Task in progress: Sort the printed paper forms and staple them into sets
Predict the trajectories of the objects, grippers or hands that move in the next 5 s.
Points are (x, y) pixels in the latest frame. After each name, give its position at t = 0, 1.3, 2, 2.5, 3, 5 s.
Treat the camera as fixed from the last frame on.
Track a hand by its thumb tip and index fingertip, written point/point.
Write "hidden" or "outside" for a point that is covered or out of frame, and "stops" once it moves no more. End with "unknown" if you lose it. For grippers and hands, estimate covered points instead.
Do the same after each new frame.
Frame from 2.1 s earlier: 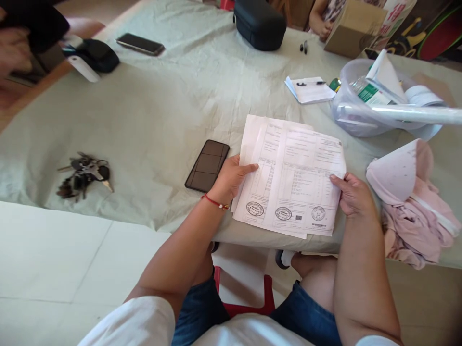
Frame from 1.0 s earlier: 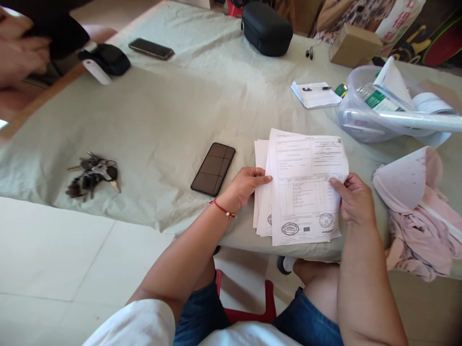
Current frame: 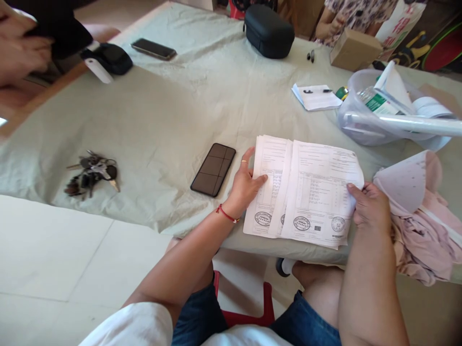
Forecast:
stack of printed paper forms: (303, 190) (304, 195) (305, 192) (302, 192) (297, 191) (338, 159)
left hand: (269, 176)/(260, 154) (268, 169)/(261, 177) (263, 167)/(259, 178) (271, 175)/(263, 177) (270, 173)/(261, 176) (291, 193)/(287, 176)
right hand: (344, 182)/(354, 185) (344, 184)/(356, 185) (339, 181)/(350, 180) (334, 178)/(343, 183) (336, 180)/(342, 189) (331, 200)/(347, 180)

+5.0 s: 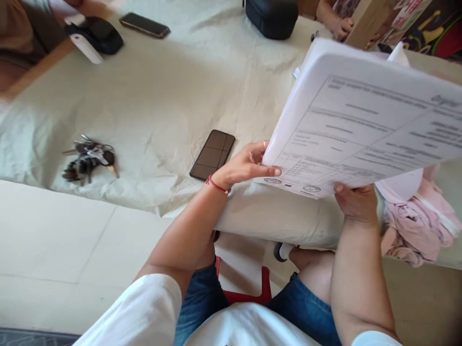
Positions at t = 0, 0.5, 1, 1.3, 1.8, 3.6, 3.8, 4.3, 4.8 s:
stack of printed paper forms: (339, 144) (349, 155) (342, 143) (333, 126) (340, 137) (306, 173) (303, 177) (292, 207) (292, 219)
left hand: (290, 178)/(287, 161) (284, 191)/(287, 177) (289, 174)/(291, 172) (289, 158)/(292, 162) (285, 185)/(288, 168) (274, 145)/(279, 145) (275, 144)/(279, 148) (283, 167)/(282, 181) (289, 183)/(282, 196)
right hand: (330, 186)/(347, 167) (320, 188)/(329, 169) (323, 179)/(324, 164) (328, 174)/(323, 166) (325, 184)/(332, 165) (338, 171)/(329, 165) (340, 169)/(330, 168) (353, 163)/(350, 170) (306, 175)/(302, 166)

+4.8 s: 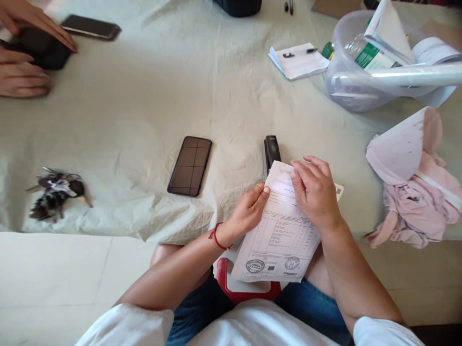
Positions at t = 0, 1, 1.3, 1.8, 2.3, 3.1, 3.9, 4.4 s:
stack of printed paper forms: (282, 223) (283, 231) (279, 233) (280, 229) (278, 225) (276, 221) (294, 216) (283, 216)
left hand: (273, 185)/(269, 199) (273, 187)/(267, 201) (275, 193)/(268, 204) (275, 186)/(266, 202) (274, 186)/(265, 202) (268, 184)/(264, 199) (268, 182)/(269, 188) (252, 172)/(255, 177)
right hand: (292, 172)/(287, 162) (279, 180)/(274, 183) (278, 187)/(274, 188) (280, 175)/(271, 173) (272, 182)/(263, 177) (273, 178)/(275, 187) (284, 174)/(289, 182) (301, 173)/(303, 178)

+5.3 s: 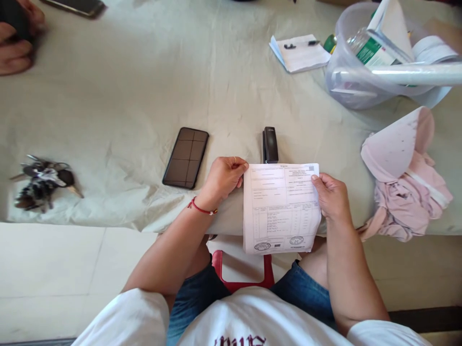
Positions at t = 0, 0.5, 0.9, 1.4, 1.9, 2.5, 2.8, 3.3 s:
stack of printed paper forms: (282, 208) (283, 208) (282, 210) (275, 211) (276, 211) (277, 202) (286, 195) (291, 189)
left hand: (248, 165)/(250, 172) (252, 165)/(254, 171) (254, 164)/(256, 171) (255, 165)/(255, 172) (259, 166)/(258, 171) (246, 153)/(245, 158) (255, 156)/(251, 167) (268, 169)/(259, 178)
right hand: (311, 175)/(309, 183) (317, 173)/(316, 177) (319, 173)/(319, 162) (316, 178)/(309, 181) (311, 177)/(310, 185) (313, 176)/(302, 176) (325, 175)/(315, 173) (334, 171)/(322, 170)

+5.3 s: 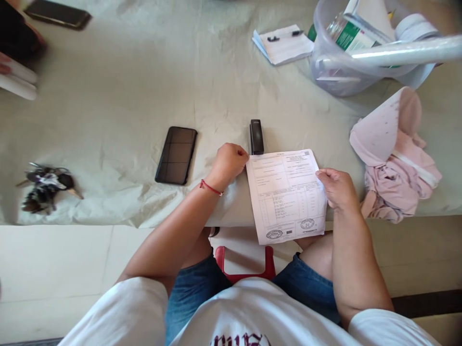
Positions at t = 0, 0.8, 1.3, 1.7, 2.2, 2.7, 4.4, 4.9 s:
stack of printed paper forms: (287, 196) (289, 193) (290, 194) (290, 194) (289, 193) (290, 195) (264, 178) (264, 177)
left hand: (248, 160)/(247, 163) (246, 150)/(248, 149) (255, 146)/(265, 142) (254, 149)/(265, 144) (254, 150)/(266, 145) (255, 150)/(266, 146) (242, 155)/(246, 157) (242, 155)/(245, 156)
right hand: (313, 172)/(313, 177) (316, 170)/(317, 175) (317, 172)/(316, 175) (316, 171)/(316, 175) (317, 173)/(317, 176) (317, 172)/(315, 175) (260, 339)/(235, 332) unknown

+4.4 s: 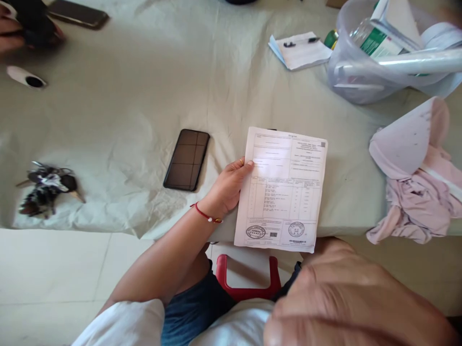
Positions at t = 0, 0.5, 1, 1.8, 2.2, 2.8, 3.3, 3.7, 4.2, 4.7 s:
stack of printed paper forms: (282, 188) (281, 187) (278, 181) (275, 164) (293, 138) (294, 151) (301, 156) (301, 151) stops
left hand: (259, 163)/(262, 164) (259, 163)/(262, 164) (256, 157)/(258, 158) (246, 142)/(245, 141) (259, 152)/(265, 152) (253, 147)/(251, 157) (255, 151)/(247, 155) (250, 149)/(248, 155) (258, 155)/(252, 157) (253, 157)/(245, 147)

